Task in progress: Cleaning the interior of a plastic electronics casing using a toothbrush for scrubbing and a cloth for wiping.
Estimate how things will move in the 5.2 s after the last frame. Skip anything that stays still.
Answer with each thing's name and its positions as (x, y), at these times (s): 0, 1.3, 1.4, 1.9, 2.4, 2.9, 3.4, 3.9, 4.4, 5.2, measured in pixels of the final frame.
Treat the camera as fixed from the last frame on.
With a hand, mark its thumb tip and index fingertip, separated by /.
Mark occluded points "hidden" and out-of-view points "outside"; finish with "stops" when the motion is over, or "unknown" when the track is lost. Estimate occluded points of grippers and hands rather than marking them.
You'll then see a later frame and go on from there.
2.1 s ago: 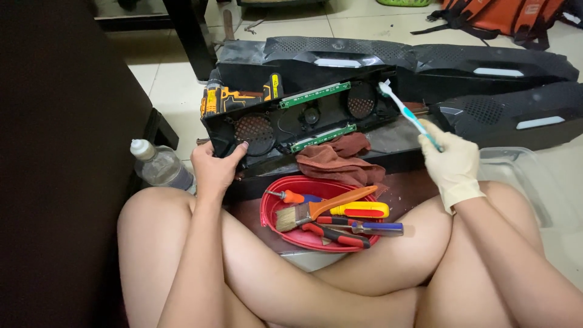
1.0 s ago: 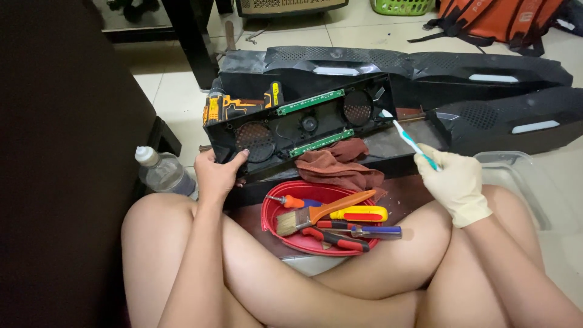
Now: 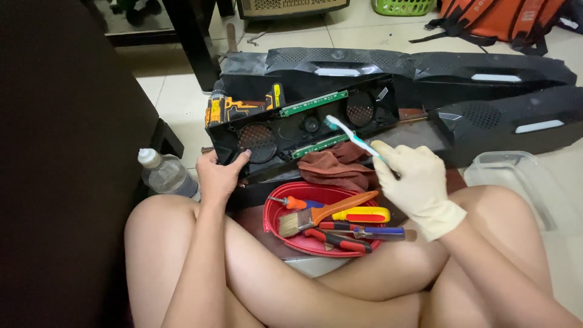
white and teal toothbrush: (358, 141) (419, 136) (412, 133) (400, 135) (428, 134) (438, 118) (427, 123) (420, 127) (429, 128) (402, 116)
right hand: (375, 157)/(375, 148) (443, 148)/(438, 134) (440, 146)/(434, 131) (429, 148)/(419, 134) (455, 148)/(452, 134) (467, 133)/(466, 120) (450, 140)/(445, 123) (442, 141)/(439, 127) (447, 142)/(445, 129) (422, 134)/(421, 123)

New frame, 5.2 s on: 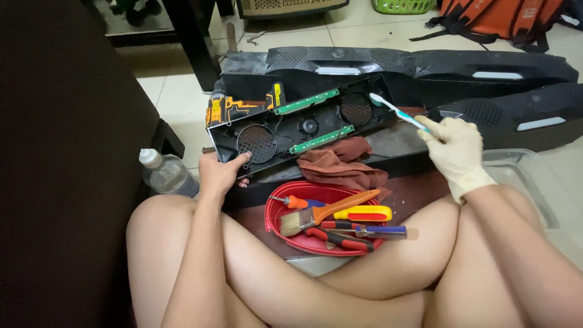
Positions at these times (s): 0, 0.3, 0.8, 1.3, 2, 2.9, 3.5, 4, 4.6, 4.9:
white and teal toothbrush: (404, 116) (414, 112) (446, 115) (429, 130) hidden hidden (438, 147) stops
reddish-brown cloth: (341, 167) (341, 167) (341, 167) (341, 167) (379, 146) (385, 126) (390, 112) (391, 124) (384, 116) (392, 115)
right hand: (425, 133)/(424, 122) (432, 132)/(431, 119) (455, 136)/(462, 125) (420, 145)/(426, 137) (411, 101)/(415, 105) (351, 112)/(351, 109) (351, 116)/(354, 110) (363, 101)/(367, 98) (383, 94)/(381, 88) (402, 77)/(410, 81)

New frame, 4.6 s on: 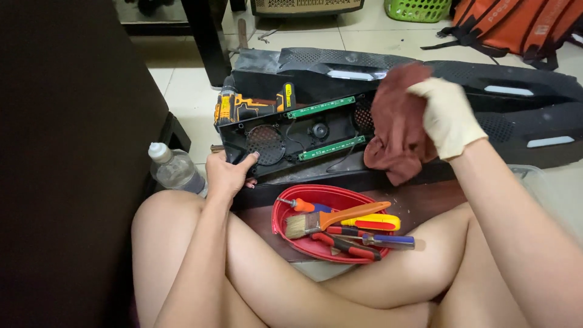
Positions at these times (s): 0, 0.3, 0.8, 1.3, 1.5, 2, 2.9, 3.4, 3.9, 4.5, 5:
reddish-brown cloth: (399, 126) (405, 124) (397, 141) (395, 139) (396, 140) (396, 148) (404, 146) (402, 150) (401, 150) (408, 133) (394, 137)
right hand: (400, 103)/(398, 98) (419, 87)/(426, 91) (373, 116)/(396, 107) (387, 120)/(396, 105) (388, 124)/(398, 108) (389, 131)/(399, 120) (407, 127)/(420, 123) (379, 128)/(394, 130) (380, 119)/(397, 128) (410, 92)/(429, 97) (380, 119)/(397, 110)

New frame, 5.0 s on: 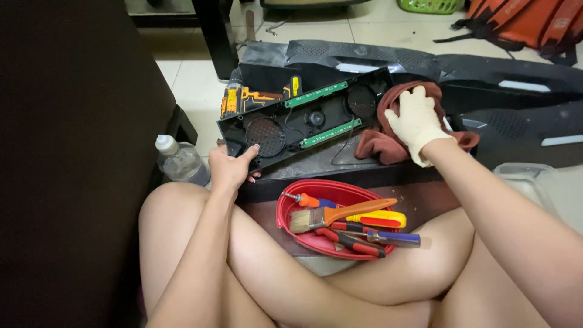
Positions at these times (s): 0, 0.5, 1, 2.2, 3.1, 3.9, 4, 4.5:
black plastic speaker casing with green circuit strips: (313, 120) (313, 118) (313, 103) (317, 115) (314, 110) (318, 112) (317, 107) (308, 96)
reddish-brown cloth: (401, 132) (386, 134) (387, 109) (383, 127) (386, 125) (399, 123) (395, 116) (401, 128)
right hand: (387, 114)/(405, 104) (387, 101)/(400, 104) (402, 73)/(414, 81) (396, 92)/(408, 98) (393, 91)/(405, 89) (408, 101)/(406, 95) (405, 100)/(402, 92) (410, 103)/(399, 79)

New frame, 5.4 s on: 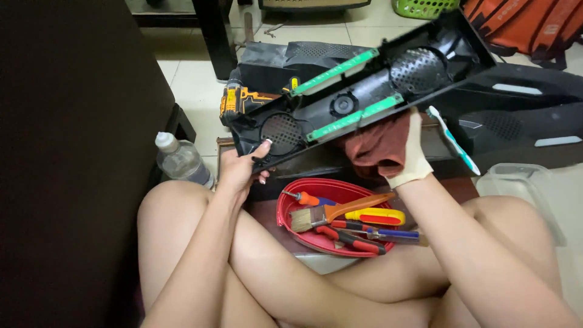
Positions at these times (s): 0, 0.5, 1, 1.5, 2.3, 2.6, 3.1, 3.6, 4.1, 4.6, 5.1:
black plastic speaker casing with green circuit strips: (344, 105) (354, 119) (357, 125) (352, 121) (345, 107) (345, 108) (320, 110) (331, 125) (330, 137) stops
reddish-brown cloth: (377, 148) (467, 129) (364, 173) (458, 141) (375, 152) (430, 135) (474, 111) (427, 95) (397, 132) (418, 131) (391, 154)
left hand: (268, 143)/(264, 156) (273, 147)/(268, 160) (273, 146)/(266, 157) (271, 147)/(264, 158) (267, 143)/(263, 155) (268, 143)/(263, 154) (253, 140)/(249, 149) (263, 146)/(258, 146) (263, 144)/(255, 145) (263, 144)/(254, 145) (263, 145)/(256, 150)
right hand: (430, 94)/(393, 90) (519, 67)/(472, 46) (409, 111)/(371, 96) (514, 74)/(464, 68) (417, 80)/(376, 78) (488, 66)/(439, 68) (538, 62)/(483, 66) (436, 51)/(443, 54) (373, 97)/(394, 94) (396, 98)/(408, 96) (398, 117)/(401, 121)

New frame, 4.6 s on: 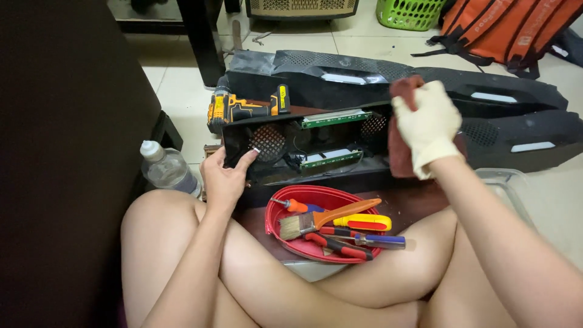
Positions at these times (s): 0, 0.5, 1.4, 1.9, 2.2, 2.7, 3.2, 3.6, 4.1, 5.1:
reddish-brown cloth: (404, 135) (379, 157) (380, 167) (376, 161) (379, 161) (384, 165) (382, 164) stops
left hand: (252, 149)/(243, 151) (252, 151)/(246, 156) (248, 149)/(242, 157) (254, 154)/(246, 163) stops
right hand: (381, 102)/(393, 101) (384, 121)/(388, 125) (367, 138)/(372, 139) (381, 122)/(388, 126) (367, 127)/(374, 125) (367, 139)/(377, 144) (357, 136)/(372, 142) (368, 127)/(374, 132) (356, 137)/(367, 131) (359, 137)/(368, 135)

